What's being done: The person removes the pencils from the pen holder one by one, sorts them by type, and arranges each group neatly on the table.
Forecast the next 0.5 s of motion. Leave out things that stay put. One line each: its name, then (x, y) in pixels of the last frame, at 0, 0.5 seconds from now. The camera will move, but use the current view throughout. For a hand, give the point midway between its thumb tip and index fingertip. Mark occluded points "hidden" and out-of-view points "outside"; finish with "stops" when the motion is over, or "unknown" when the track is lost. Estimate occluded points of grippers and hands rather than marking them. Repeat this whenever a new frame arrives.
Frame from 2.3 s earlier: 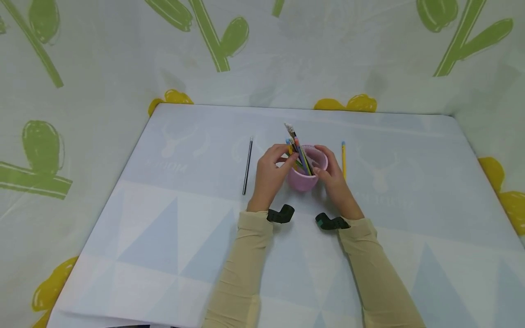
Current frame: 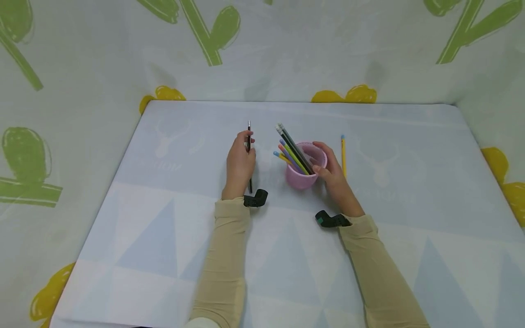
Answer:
left hand: (251, 140) (252, 151)

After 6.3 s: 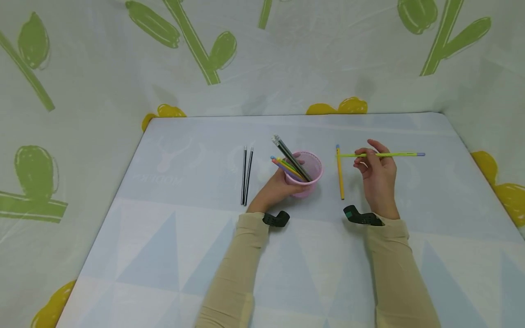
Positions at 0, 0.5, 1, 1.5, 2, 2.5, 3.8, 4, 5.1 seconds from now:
lime green pencil with purple eraser: (381, 155) (366, 159) (350, 168) (344, 172) (353, 170) stops
right hand: (369, 144) (359, 152) (349, 163) (345, 164) (348, 160) (336, 159) (319, 165) (319, 165) (315, 168)

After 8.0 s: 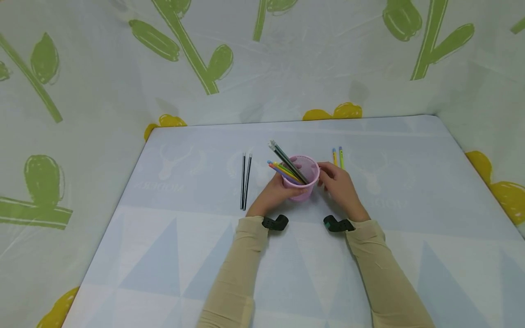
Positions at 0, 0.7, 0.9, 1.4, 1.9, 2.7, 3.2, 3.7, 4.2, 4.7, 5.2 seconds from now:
purple pencil with pink eraser: (286, 175) (286, 175) (286, 175) (286, 175) (286, 175) (286, 175) (288, 177) (310, 176) (345, 151) (357, 158) (350, 171)
right hand: (314, 168) (317, 160) (314, 162) (302, 166) (290, 170) (289, 173) (290, 179) (298, 177) (342, 148) (356, 151) (353, 166)

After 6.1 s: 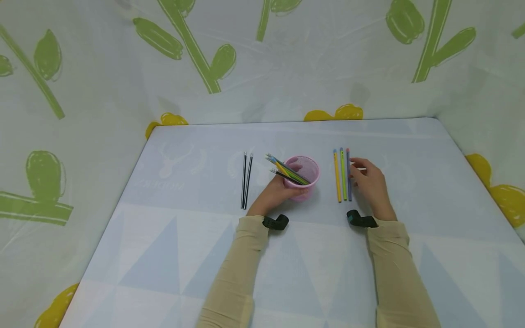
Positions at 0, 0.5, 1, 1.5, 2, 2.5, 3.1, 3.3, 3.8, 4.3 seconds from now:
yellow and black striped pencil: hidden hidden hidden hidden (284, 167) (284, 165) (260, 156) (246, 153) (233, 166) (230, 172)
left hand: (301, 175) (301, 175) (300, 177) (296, 177) (286, 168) (281, 161) (250, 149) (235, 145) (225, 151) (226, 161)
right hand: (349, 162) (320, 160) (302, 167) stops

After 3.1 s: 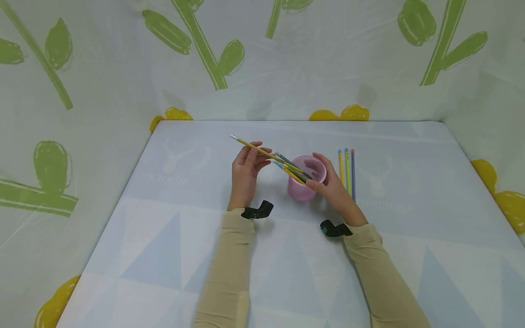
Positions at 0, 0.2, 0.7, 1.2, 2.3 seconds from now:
yellow and black striped pencil: (266, 154) (252, 150) (238, 163) (235, 170) (242, 180)
left hand: (257, 146) (241, 143) (231, 148) (231, 158) (240, 161)

